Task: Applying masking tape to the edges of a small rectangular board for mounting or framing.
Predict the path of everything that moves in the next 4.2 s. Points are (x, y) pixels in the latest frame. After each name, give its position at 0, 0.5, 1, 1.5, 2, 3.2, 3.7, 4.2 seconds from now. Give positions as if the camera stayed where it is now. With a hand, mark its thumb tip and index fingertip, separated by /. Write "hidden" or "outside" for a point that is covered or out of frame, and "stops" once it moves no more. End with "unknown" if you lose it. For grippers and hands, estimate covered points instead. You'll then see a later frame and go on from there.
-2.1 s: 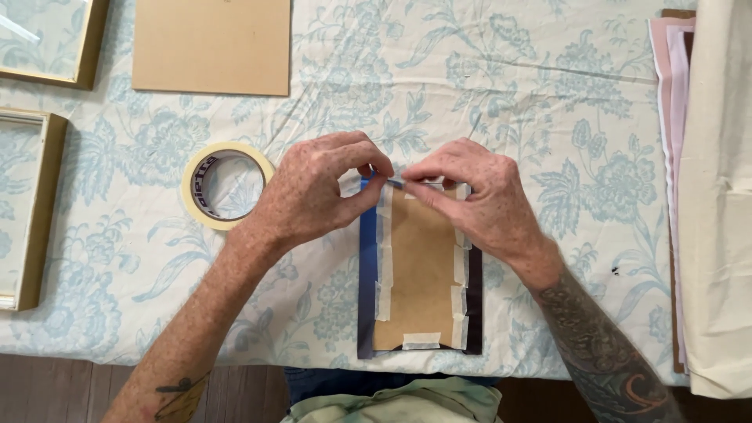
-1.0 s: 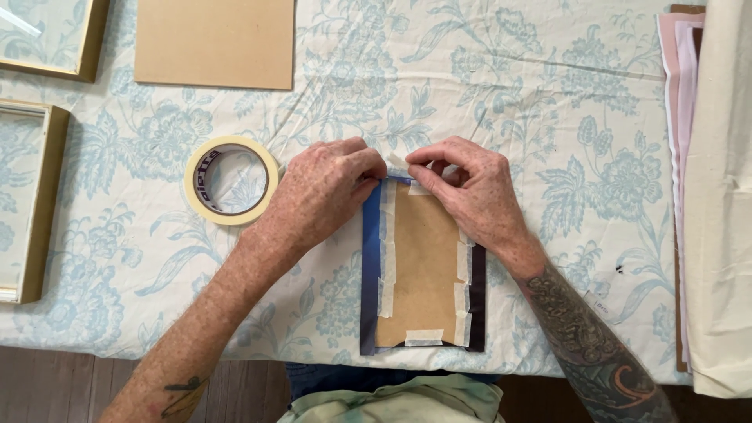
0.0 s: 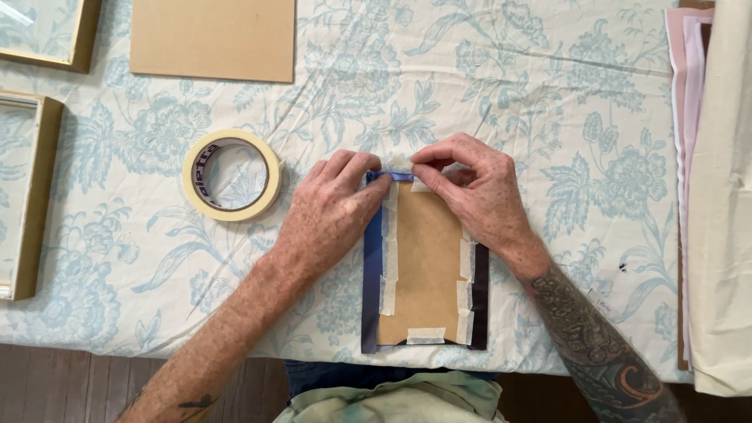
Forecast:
left hand: (378, 186)/(389, 183) (376, 182)/(382, 135) (374, 172)/(384, 149) (378, 171)/(382, 164) (384, 161)/(396, 147) (374, 154)/(397, 148) (372, 154)/(397, 151) (392, 180)/(401, 156)

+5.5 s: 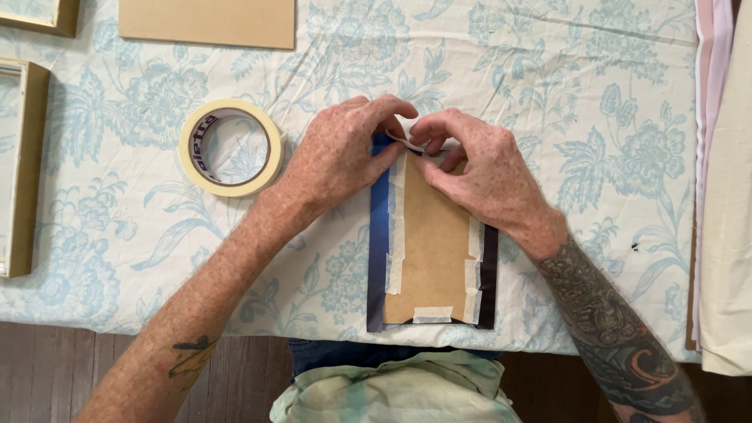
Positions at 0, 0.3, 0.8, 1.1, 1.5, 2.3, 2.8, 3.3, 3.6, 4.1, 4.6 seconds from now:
short strip of masking tape: (405, 141) (403, 141) (405, 142) (405, 140) (406, 141) (403, 142) (407, 156) (414, 158) (407, 161) stops
left hand: (398, 146)/(410, 120) (398, 144)/(411, 116) (397, 148)/(410, 124) (399, 144)/(411, 122) (397, 146)/(406, 125) (392, 151)/(402, 141) (390, 148)/(406, 145) (393, 158)/(405, 151) (390, 159)/(402, 152) (388, 163)/(394, 163) (386, 169)/(392, 166)
right hand: (419, 162)/(411, 132) (417, 151)/(411, 135) (428, 160)/(415, 130) (424, 160)/(418, 123) (420, 153)/(416, 144) (406, 151)/(407, 145) (411, 151)/(415, 151) (407, 166)/(409, 147) (414, 163)/(412, 152) stops

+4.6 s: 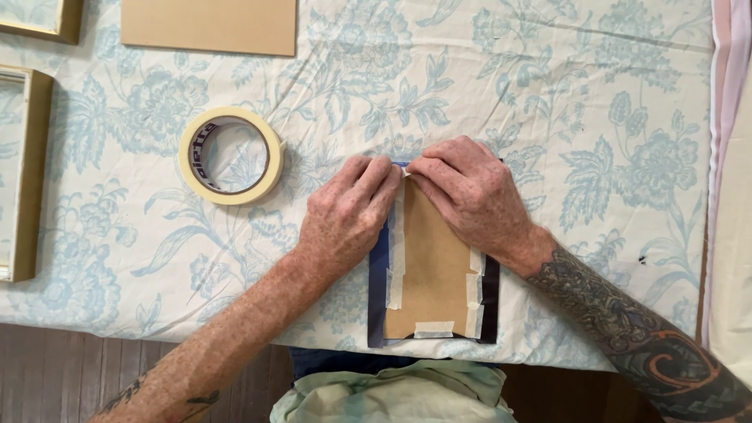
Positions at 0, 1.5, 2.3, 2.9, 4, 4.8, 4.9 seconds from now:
right hand: (413, 172)/(412, 166) (427, 187)/(427, 185) (434, 181)/(428, 174) (427, 182)/(423, 170) (418, 185)/(422, 164) (422, 181)/(421, 178) (424, 179)/(421, 178)

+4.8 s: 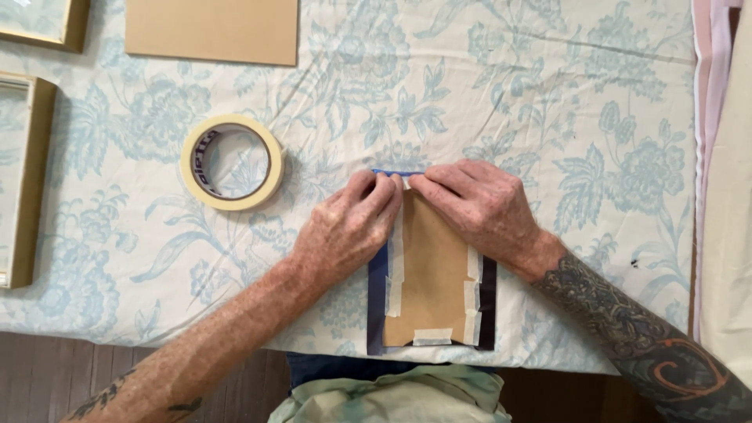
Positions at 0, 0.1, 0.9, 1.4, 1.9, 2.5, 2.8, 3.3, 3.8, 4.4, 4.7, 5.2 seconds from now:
short strip of masking tape: hidden hidden hidden hidden hidden hidden hidden hidden hidden hidden (285, 162) (304, 163)
left hand: (389, 190)/(393, 186) (390, 189)/(392, 185) (389, 198)/(390, 189) (386, 213)/(391, 192) (403, 232)/(398, 192) (404, 229)/(394, 191) (394, 235)/(385, 199) (408, 238)/(387, 191) (367, 235)/(355, 199) (269, 193)/(253, 144) (275, 190)/(278, 143) (299, 172)/(298, 167)
right hand: (420, 186)/(418, 183) (422, 184)/(418, 183) (425, 186)/(421, 189) (432, 204)/(423, 199) (432, 203)/(426, 192) (434, 195)/(422, 182) (432, 199)/(424, 190) (435, 200)/(426, 191) (429, 195)/(421, 185) (272, 162)/(261, 143) (293, 172)/(289, 157) (297, 168)/(290, 160)

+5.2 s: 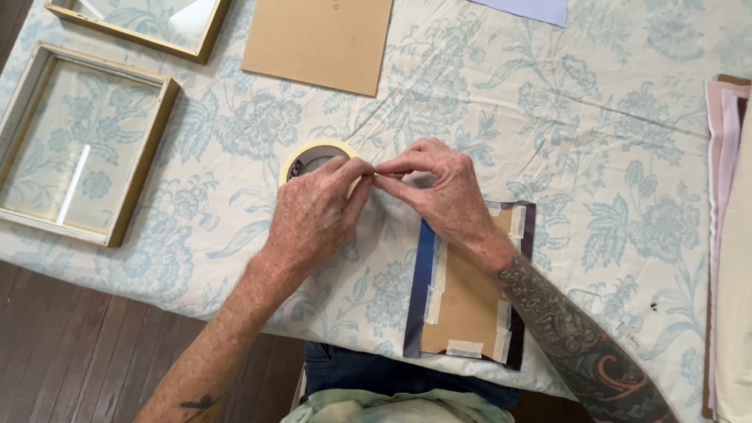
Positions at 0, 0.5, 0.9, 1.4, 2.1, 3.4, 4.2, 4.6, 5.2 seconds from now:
roll of masking tape: (320, 176) (316, 164) stops
short strip of masking tape: (381, 174) (382, 165) (465, 214) (452, 216) (446, 235) (444, 222) (438, 185) stops
left hand: (373, 181)/(371, 178) (351, 138)/(355, 138) (356, 165)/(366, 120) (450, 223)/(444, 205) (439, 236)/(433, 221) (431, 226)/(430, 220) (421, 201)/(431, 183) (424, 199)/(430, 181) (426, 192)/(434, 184)
right hand: (377, 176)/(374, 169) (391, 166)/(396, 158) (465, 222)/(474, 162) (462, 222)/(464, 207) (461, 241)/(459, 233) (461, 246)/(465, 224) (473, 196)/(472, 190) (456, 192)/(450, 182) (454, 192)/(450, 182)

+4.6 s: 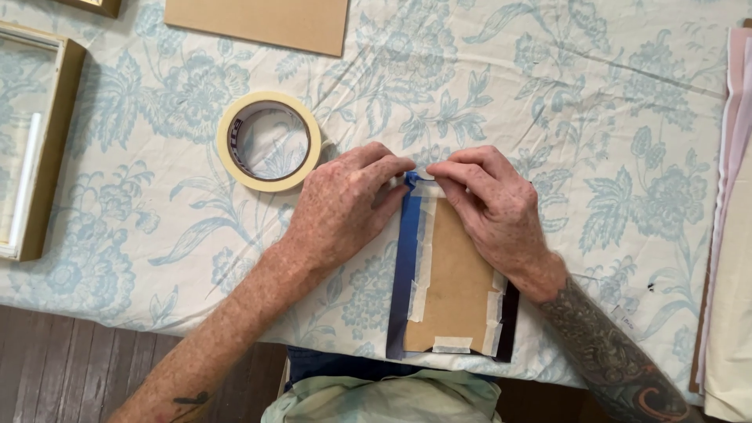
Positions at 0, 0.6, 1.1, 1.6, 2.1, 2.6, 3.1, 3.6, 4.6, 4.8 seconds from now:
short strip of masking tape: (421, 170) (421, 173) (432, 167) (430, 166) (423, 169) (420, 170) (419, 177) (420, 181) (421, 186) (423, 187)
left hand: (404, 185)/(410, 163) (406, 178)/(414, 167) (406, 177)/(406, 185) (404, 184)/(413, 182) (404, 185)/(418, 161) (407, 184)/(420, 165) (406, 186)/(414, 176) (403, 181)/(402, 186) stops
right hand: (441, 177)/(433, 167) (439, 178)/(433, 167) (451, 167)/(448, 163) (449, 167)/(446, 164) (440, 173)/(434, 171) (434, 174)/(430, 174) (432, 178)/(428, 178) (435, 180)/(430, 182) (435, 189)/(430, 187) (432, 196)/(432, 190)

